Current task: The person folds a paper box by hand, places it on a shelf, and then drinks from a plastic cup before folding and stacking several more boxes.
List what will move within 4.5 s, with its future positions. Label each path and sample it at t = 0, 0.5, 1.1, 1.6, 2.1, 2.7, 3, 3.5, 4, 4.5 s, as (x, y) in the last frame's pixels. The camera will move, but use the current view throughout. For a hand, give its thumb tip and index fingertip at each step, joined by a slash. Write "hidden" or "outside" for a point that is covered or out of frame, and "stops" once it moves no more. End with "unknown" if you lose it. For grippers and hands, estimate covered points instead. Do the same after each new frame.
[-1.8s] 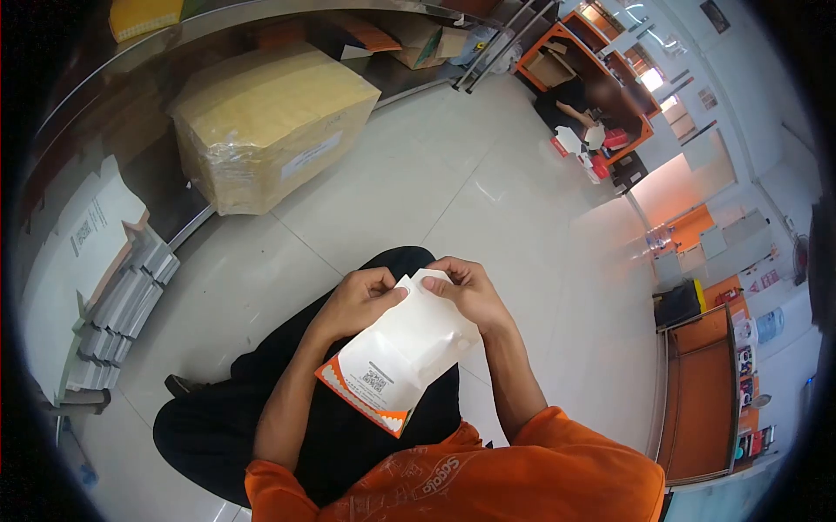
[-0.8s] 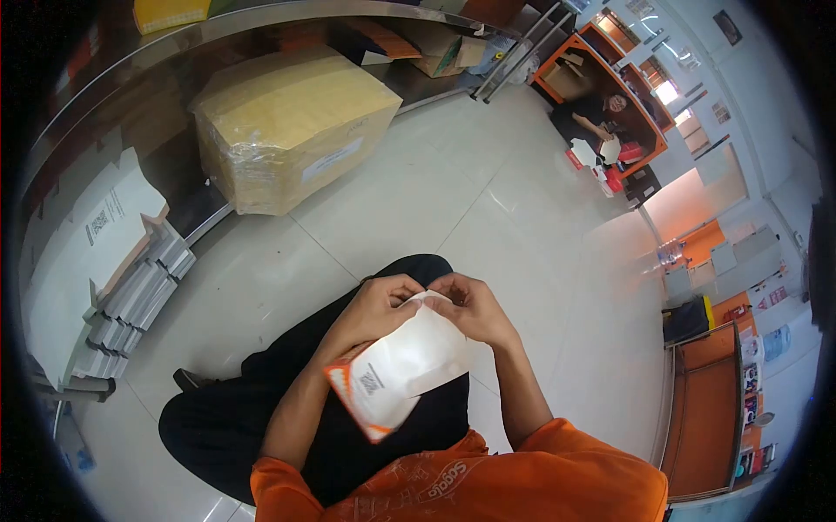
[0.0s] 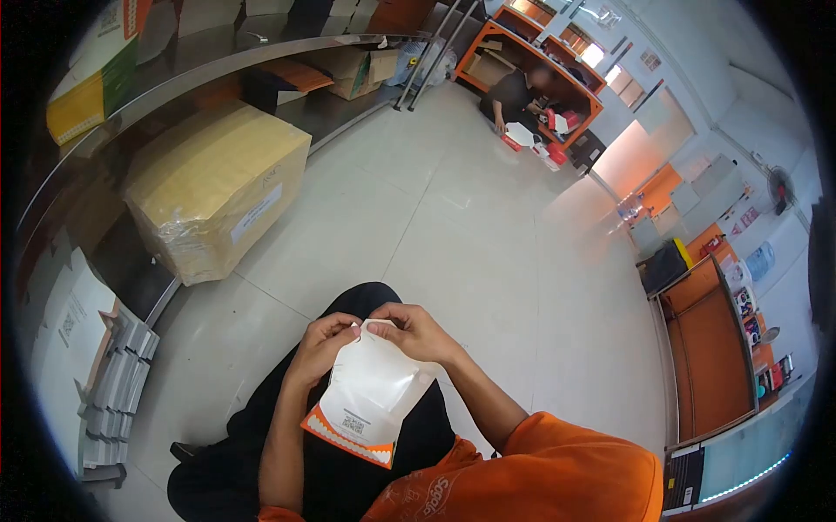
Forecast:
white, orange, green and yellow paper clamshell box: (370, 391) (374, 398) (361, 392) (363, 396) (362, 338) (333, 360) (339, 371) (331, 366) (313, 374) (316, 361)
left hand: (357, 328)/(362, 322) (364, 339)/(369, 324) (359, 331)/(361, 322) (361, 333)/(364, 322) (362, 358)/(360, 336) (382, 372)/(378, 364) (383, 366)/(374, 358) (385, 364)/(378, 351) (371, 372)/(364, 356) (377, 373)/(369, 358)
right hand: (372, 322)/(368, 323) (383, 331)/(379, 322) (376, 323)/(372, 316) (375, 331)/(368, 324) (416, 308)/(406, 295) (397, 362)/(403, 349) (394, 353)/(398, 350) (386, 354)/(390, 355) (372, 362)/(380, 362) (373, 358)/(379, 360)

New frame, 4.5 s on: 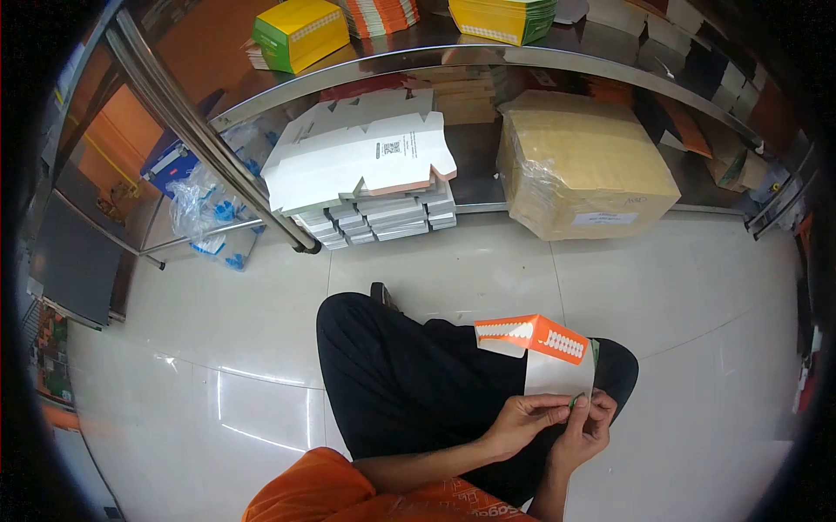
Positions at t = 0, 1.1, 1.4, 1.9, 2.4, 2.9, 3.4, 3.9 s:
white, orange, green and yellow paper clamshell box: (543, 355) (521, 360) (513, 359) (518, 321) (463, 327) (445, 340) (439, 355) (424, 340)
left hand: (563, 409)/(572, 394) (549, 396)/(561, 384) (547, 395)/(559, 383) (531, 400)/(556, 393) (452, 281)/(464, 259) (459, 291)/(469, 283) (456, 288)/(465, 298) (425, 261)/(441, 276)
right hand: (574, 398)/(575, 403) (571, 401)/(570, 400) (567, 399)/(567, 395) (552, 367)/(562, 350) (493, 365)/(500, 341) (507, 333)/(516, 324) (489, 312)/(490, 320) (569, 37)/(581, 34)

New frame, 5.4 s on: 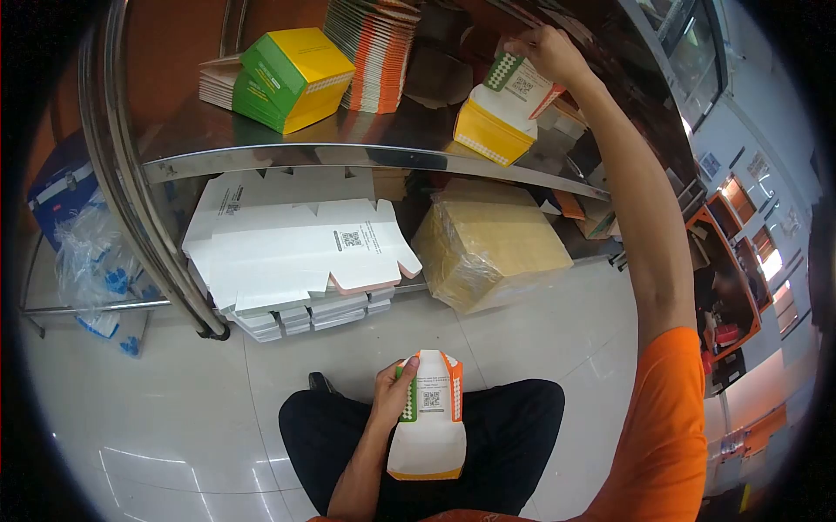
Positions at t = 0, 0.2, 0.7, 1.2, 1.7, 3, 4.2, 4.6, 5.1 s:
white, orange, green and yellow paper clamshell box: hidden (429, 417) (430, 414) (430, 413) (448, 363) (538, 80) (529, 95) (515, 96) (512, 97)
stack of nested open yellow clamshell boxes: (506, 110) (510, 112) (508, 113) (510, 111) (538, 119) (538, 119) (536, 138) (522, 146) (518, 143)
right hand: (510, 44)/(517, 36) (518, 37)/(533, 40) (513, 25)/(533, 36) (516, 27)/(532, 31) (551, 264)/(554, 216) (563, 102)/(555, 95) (561, 68)/(553, 68) (557, 66)/(554, 67) (558, 56)/(546, 53)

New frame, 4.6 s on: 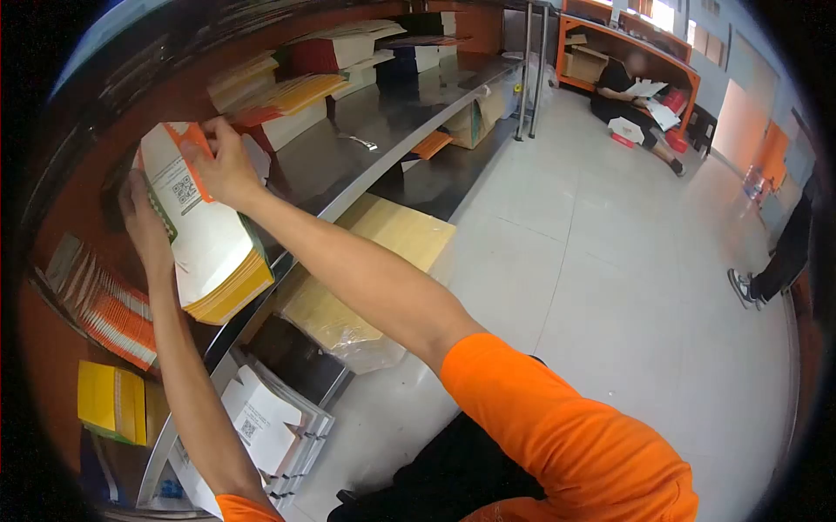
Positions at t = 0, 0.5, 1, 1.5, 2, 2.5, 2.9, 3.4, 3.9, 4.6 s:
white, orange, green and yellow paper clamshell box: (196, 215) (192, 223) (191, 225) (193, 225) (193, 225) (195, 211) (211, 187) (195, 192) stops
stack of nested open yellow clamshell boxes: (227, 284) (220, 292) (224, 291) (225, 289) (226, 289) (228, 277) (215, 239) (203, 236) stops
left hand: (143, 176)/(144, 164) (132, 173)/(129, 158) (127, 173)/(124, 166) (127, 172)/(124, 165) (131, 171)/(127, 163) (129, 182)/(142, 169) (90, 258)/(87, 237) (219, 521)/(208, 519) (210, 513)/(192, 512) (192, 512)/(186, 506)
right hand: (185, 142)/(197, 131) (173, 135)/(176, 133) (165, 126)/(174, 158) (169, 125)/(176, 158) (169, 125)/(178, 159) (208, 184)/(216, 177) (222, 165)/(231, 153) (288, 355)/(283, 338) (274, 414)/(274, 392) (265, 413)/(263, 404)

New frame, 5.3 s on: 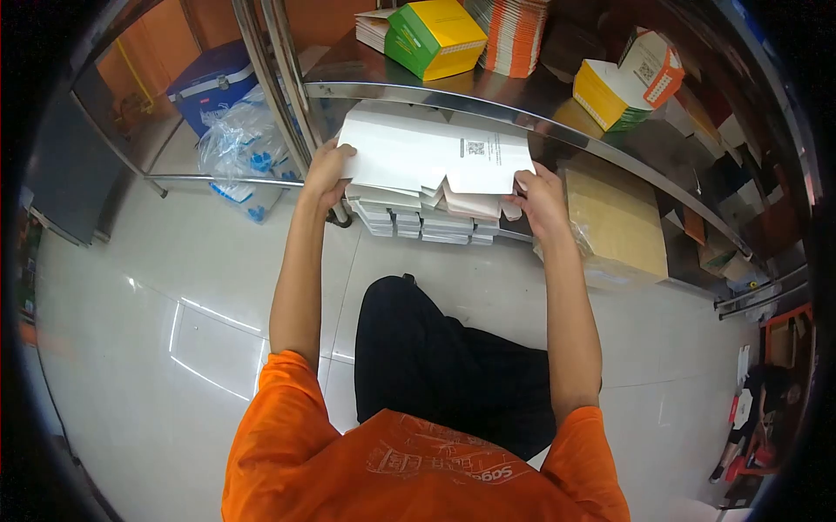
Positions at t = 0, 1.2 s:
bunch of flat white box blanks: (435, 155) (562, 360)
left hand: (355, 145)/(358, 138) (551, 344)/(552, 335)
right hand: (519, 169)/(510, 158) (607, 420)/(613, 413)

